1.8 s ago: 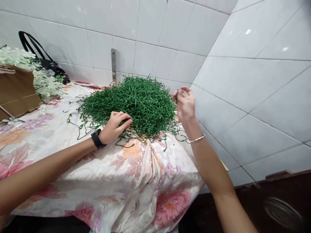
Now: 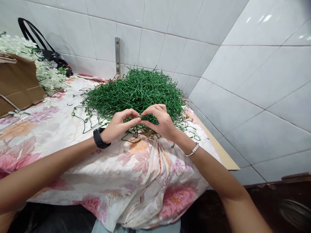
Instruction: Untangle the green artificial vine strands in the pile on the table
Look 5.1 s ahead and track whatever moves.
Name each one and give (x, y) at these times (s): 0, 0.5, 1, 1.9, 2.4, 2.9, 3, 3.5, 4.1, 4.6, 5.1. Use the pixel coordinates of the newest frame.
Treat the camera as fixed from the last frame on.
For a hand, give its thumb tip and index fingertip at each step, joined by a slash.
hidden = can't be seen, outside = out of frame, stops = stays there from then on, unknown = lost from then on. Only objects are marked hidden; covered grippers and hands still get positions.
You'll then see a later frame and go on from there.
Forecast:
green artificial vine strand: (137, 127) (139, 129) (137, 131) (140, 129) (140, 130) (140, 131) (140, 131) (129, 131) (132, 132) (131, 132) (138, 130)
short green vine sprig: hidden hidden (150, 114) (157, 107) (163, 105) (165, 104) (165, 103) (220, 97) hidden hidden hidden
left hand: (141, 119)/(141, 120) (143, 122)/(143, 125) (144, 118)/(144, 127) (149, 113)/(148, 122) (151, 114)/(151, 123) (152, 114)/(151, 123) (153, 113)/(153, 122) (133, 119)/(134, 125) (136, 119)/(137, 122) (131, 121)/(136, 119) (139, 127)/(142, 113)
right hand: (142, 122)/(144, 119) (146, 119)/(144, 101) (153, 109)/(154, 99) (159, 104)/(166, 97) (165, 99)/(172, 93) (169, 100)/(176, 93) (167, 98)/(174, 95) (234, 83)/(246, 86) (181, 98)/(183, 97) (162, 110)/(152, 113) (146, 125)/(145, 120)

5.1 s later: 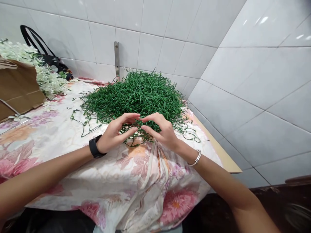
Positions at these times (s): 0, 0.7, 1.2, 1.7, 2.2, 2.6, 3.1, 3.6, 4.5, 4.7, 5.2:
green artificial vine strand: (136, 133) (135, 133) (134, 132) (136, 133) (136, 134) (137, 134) (138, 134) (141, 136) (130, 133) (132, 133) (135, 132)
left hand: (137, 129)/(140, 115) (136, 127)/(135, 123) (135, 125)/(135, 123) (136, 130)/(137, 127) (140, 134)/(137, 130) (139, 132)/(139, 129) (140, 132)/(138, 133) (144, 132)/(139, 138) (132, 122)/(132, 116) (133, 124)/(134, 115) (136, 129)/(138, 111)
right hand: (144, 127)/(143, 122) (144, 131)/(142, 130) (141, 131)/(140, 118) (142, 132)/(142, 127) (142, 131)/(139, 130) (146, 128)/(139, 120) (146, 126)/(147, 120) (149, 121)/(152, 117) (158, 116)/(147, 111) (151, 120)/(144, 117) (142, 130)/(142, 124)

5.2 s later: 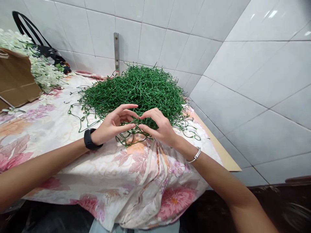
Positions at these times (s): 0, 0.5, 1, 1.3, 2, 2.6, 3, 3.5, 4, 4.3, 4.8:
left hand: (135, 126)/(138, 107) (137, 129)/(140, 116) (138, 131)/(137, 122) (141, 135)/(137, 125) (136, 131)/(138, 129) (134, 130)/(136, 130) (133, 133)/(132, 135) (137, 131)/(136, 126) (137, 124)/(137, 127) (137, 127)/(136, 128) (137, 128)/(136, 129)
right hand: (142, 126)/(142, 120) (142, 127)/(142, 126) (144, 129)/(148, 131) (143, 132)/(147, 133) (143, 133)/(145, 131) (142, 129)/(147, 128) (142, 134)/(148, 131) (142, 129)/(144, 128) (143, 127)/(141, 122) (139, 130)/(138, 122) (140, 129)/(137, 125)

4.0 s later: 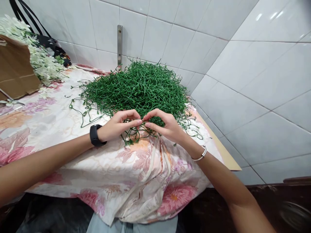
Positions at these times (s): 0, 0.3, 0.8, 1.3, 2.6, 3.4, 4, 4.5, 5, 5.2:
green artificial vine strand: (137, 130) (136, 130) (136, 132) (138, 131) (143, 132) (135, 129) (137, 128) (140, 126) (138, 128) (138, 128)
left hand: (143, 122)/(141, 124) (142, 124)/(140, 125) (142, 126)/(140, 126) (143, 124)/(142, 127) (140, 122)/(140, 127) (139, 119)/(138, 117) (144, 122)/(141, 120) (143, 124)/(141, 119) (142, 123)/(139, 125) (143, 123)/(141, 125)
right hand: (148, 124)/(146, 120) (143, 128)/(143, 119) (144, 126)/(141, 122) (147, 127)/(142, 118) (158, 110)/(159, 102) (164, 108)/(163, 95) (141, 130)/(141, 120) (148, 121)/(143, 120) (144, 125)/(140, 121) (145, 124)/(141, 121)

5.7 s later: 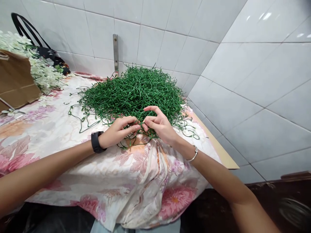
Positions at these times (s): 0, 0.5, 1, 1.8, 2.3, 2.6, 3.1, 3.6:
green artificial vine strand: (138, 131) (140, 132) (140, 136) (139, 133) (141, 129) (141, 131) (140, 135) (135, 138)
right hand: (146, 120)/(146, 111) (148, 116)/(152, 112) (159, 108)/(163, 103) (147, 122)/(145, 122) (152, 112)/(159, 110) (154, 111)/(162, 110) (154, 113)/(164, 111) (176, 98)/(183, 102)

